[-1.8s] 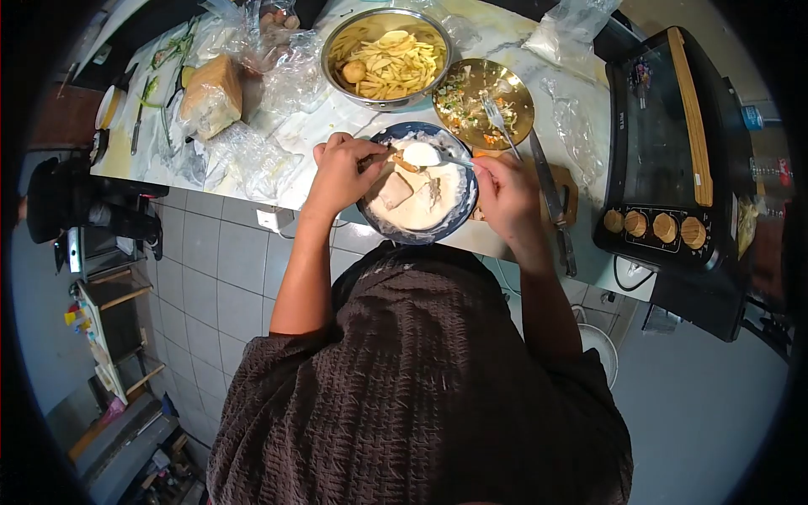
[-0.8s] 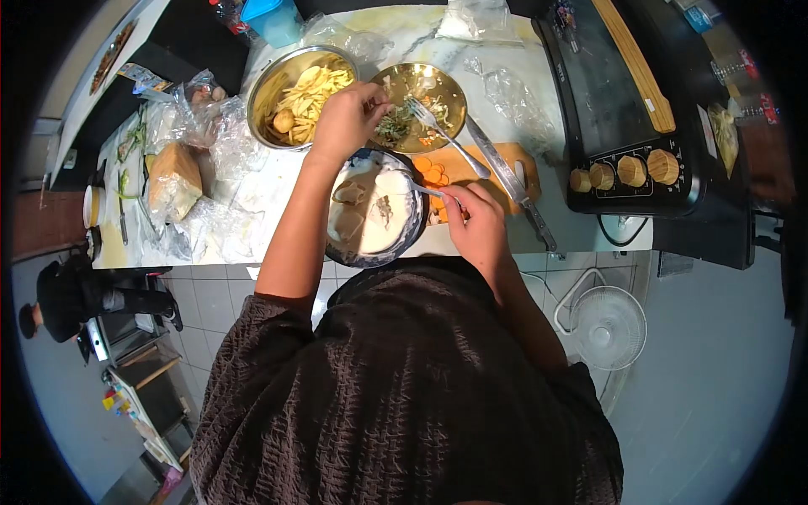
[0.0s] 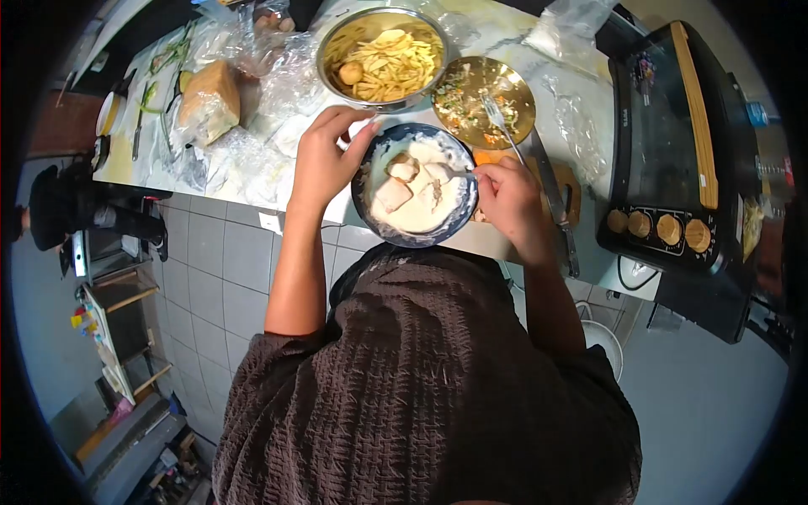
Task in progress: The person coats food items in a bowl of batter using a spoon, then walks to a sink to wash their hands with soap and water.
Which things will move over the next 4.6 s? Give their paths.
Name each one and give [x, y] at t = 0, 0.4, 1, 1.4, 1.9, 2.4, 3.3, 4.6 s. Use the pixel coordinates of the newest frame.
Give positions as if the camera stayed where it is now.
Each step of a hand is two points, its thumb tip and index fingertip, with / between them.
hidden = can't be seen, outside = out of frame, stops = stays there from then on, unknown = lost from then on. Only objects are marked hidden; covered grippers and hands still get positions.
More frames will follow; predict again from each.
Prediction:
metal spoon: [454, 173] [447, 164] [451, 165] [476, 180] [481, 170] [463, 170] [426, 228] [443, 155]
left hand: [377, 125]/[372, 113] [355, 150]/[353, 141] [375, 143]/[372, 125] [468, 98]/[472, 79] [437, 99]/[427, 96] [354, 135]/[349, 131] [347, 161]/[344, 163] [338, 172]/[337, 171]
right hand: [484, 176]/[482, 170] [482, 166]/[481, 160] [487, 179]/[482, 170] [510, 201]/[509, 191] [510, 186]/[509, 177] [496, 177]/[493, 168] [458, 234]/[456, 228] [470, 179]/[467, 168]

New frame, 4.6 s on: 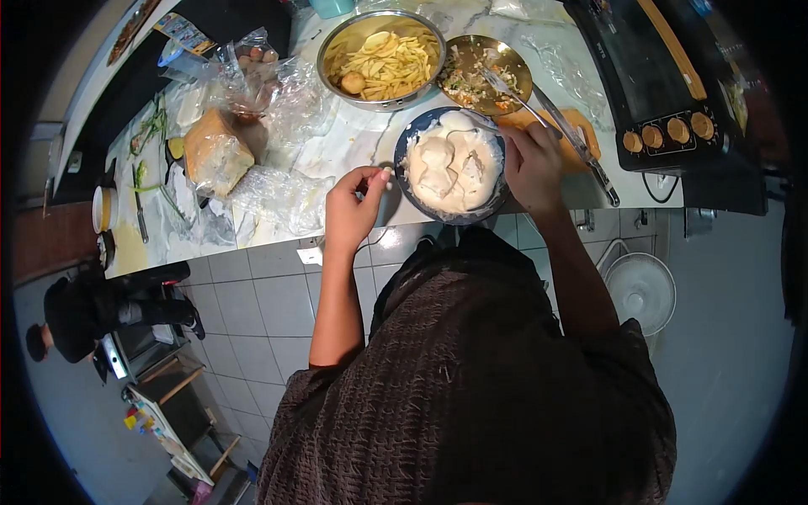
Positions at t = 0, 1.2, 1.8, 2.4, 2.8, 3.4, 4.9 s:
metal spoon: [480, 125] [478, 134] [464, 122] [483, 126] [490, 140] [453, 131] [455, 120]
left hand: [386, 170]/[381, 172] [382, 162]/[377, 166] [385, 157]/[381, 161] [392, 165]/[389, 171] [386, 174]/[382, 178] [391, 187]/[388, 190] [391, 181]/[384, 182]
right hand: [510, 139]/[506, 129] [509, 127]/[507, 124] [494, 123]/[488, 118] [511, 120]/[505, 115] [509, 130]/[504, 127] [484, 132]/[478, 127] [486, 117]/[478, 113]

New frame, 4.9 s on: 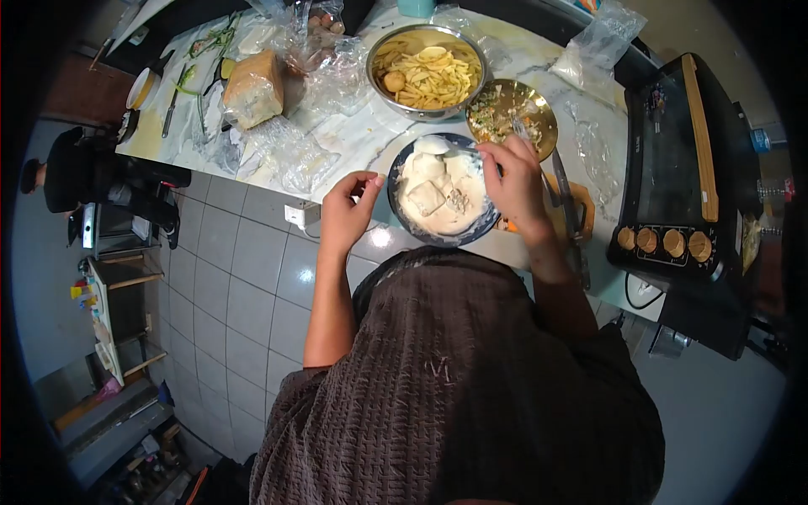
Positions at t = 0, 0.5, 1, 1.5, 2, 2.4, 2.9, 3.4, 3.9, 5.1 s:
metal spoon: [457, 148] [495, 161] [486, 181] [495, 176] [491, 184] [494, 177] [491, 191] [504, 173] [490, 182] [495, 178]
left hand: [379, 177]/[375, 177] [380, 186]/[377, 186] [377, 191]/[374, 192] [373, 185]/[370, 185] [376, 184]/[372, 184] [378, 186]/[374, 186] [382, 187]/[378, 187] [388, 189]/[385, 189] [379, 196]/[376, 197] [386, 192]/[382, 192]
right hand: [486, 156]/[480, 150] [521, 169]/[516, 159] [510, 182]/[509, 178] [517, 176]/[516, 170] [515, 180]/[514, 176] [522, 178]/[522, 174] [526, 201]/[523, 195] [533, 186]/[530, 178] [514, 182]/[513, 179] [521, 184]/[518, 178]

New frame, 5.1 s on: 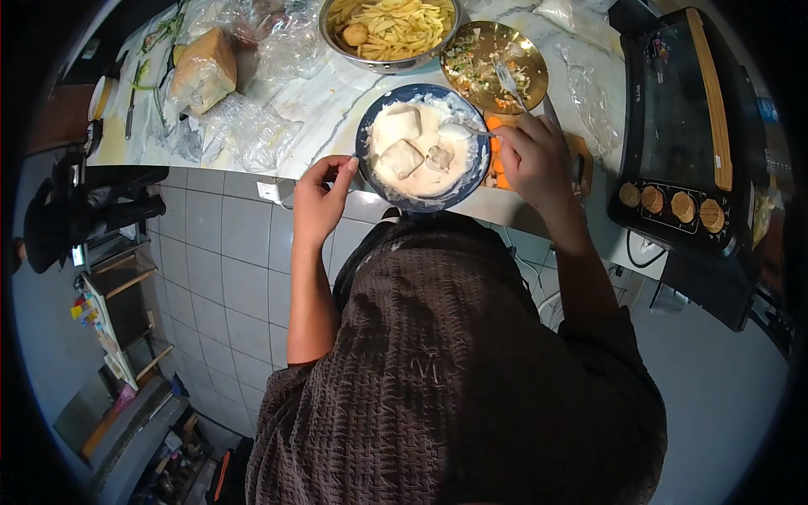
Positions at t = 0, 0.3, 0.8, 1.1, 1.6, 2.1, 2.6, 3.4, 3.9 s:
metal spoon: [477, 133] [481, 151] [485, 154] [475, 142] [480, 165] [483, 156] [427, 164] [436, 178] [418, 186]
right hand: [509, 138]/[505, 131] [514, 151]/[512, 147] [523, 164]/[519, 156] [513, 154]/[507, 144] [515, 171]/[511, 162] [523, 170]/[519, 161] [465, 175]/[457, 164] [474, 200]/[464, 185] [453, 214]/[446, 199]

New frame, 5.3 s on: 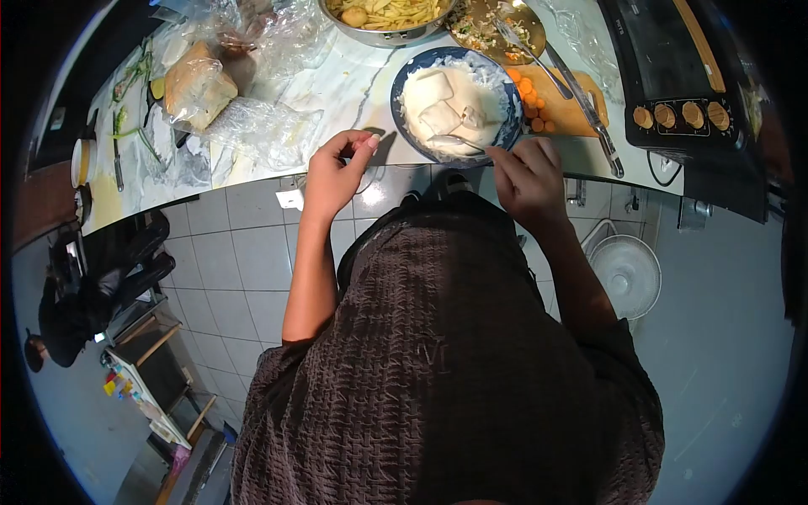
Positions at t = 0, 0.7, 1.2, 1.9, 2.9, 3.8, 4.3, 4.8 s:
metal spoon: [465, 141] [467, 134] [465, 154] [482, 156] [460, 153] [456, 145] [465, 153] [453, 145]
left hand: [373, 138]/[369, 136] [373, 133]/[370, 131] [382, 123]/[376, 123] [397, 111]/[390, 129] [380, 106]/[380, 120] [383, 103]/[381, 115] [381, 104]/[380, 117] [376, 103]/[375, 118]
right hand: [506, 161]/[499, 147] [507, 158]/[500, 144] [499, 175]/[492, 158] [509, 174]/[512, 161] [489, 169]/[491, 168] [484, 154]/[492, 160] [493, 164]/[502, 170] [487, 153]/[494, 162]

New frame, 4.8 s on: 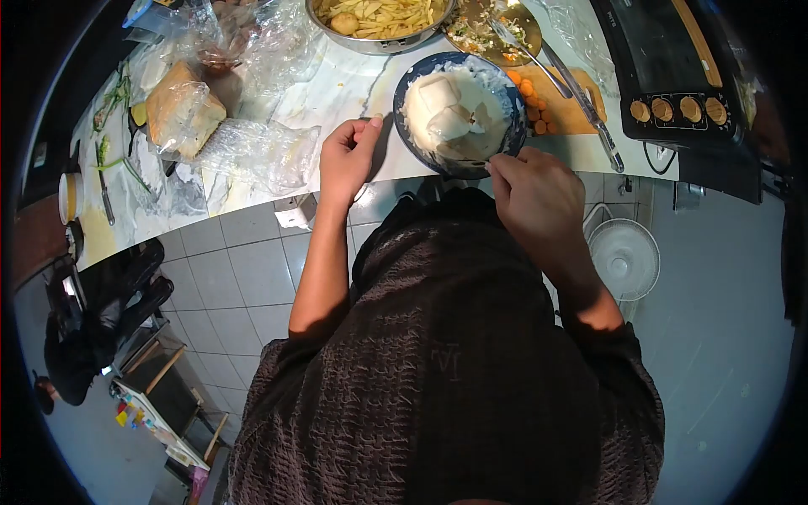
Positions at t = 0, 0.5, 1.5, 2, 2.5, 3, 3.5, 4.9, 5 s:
metal spoon: [468, 163] [463, 160] [462, 156] [467, 156] [484, 163] [504, 154] [470, 156] [487, 157] [497, 154]
left hand: [379, 118]/[378, 132] [379, 118]/[378, 132] [400, 123]/[392, 138] stops
right hand: [503, 170]/[511, 178] [492, 166]/[499, 172] [482, 173]/[486, 173] [489, 171]/[494, 173] [516, 171]/[524, 176] [527, 155]/[536, 154] [490, 167]/[499, 170] [514, 166]/[524, 175] [524, 162]/[533, 170]

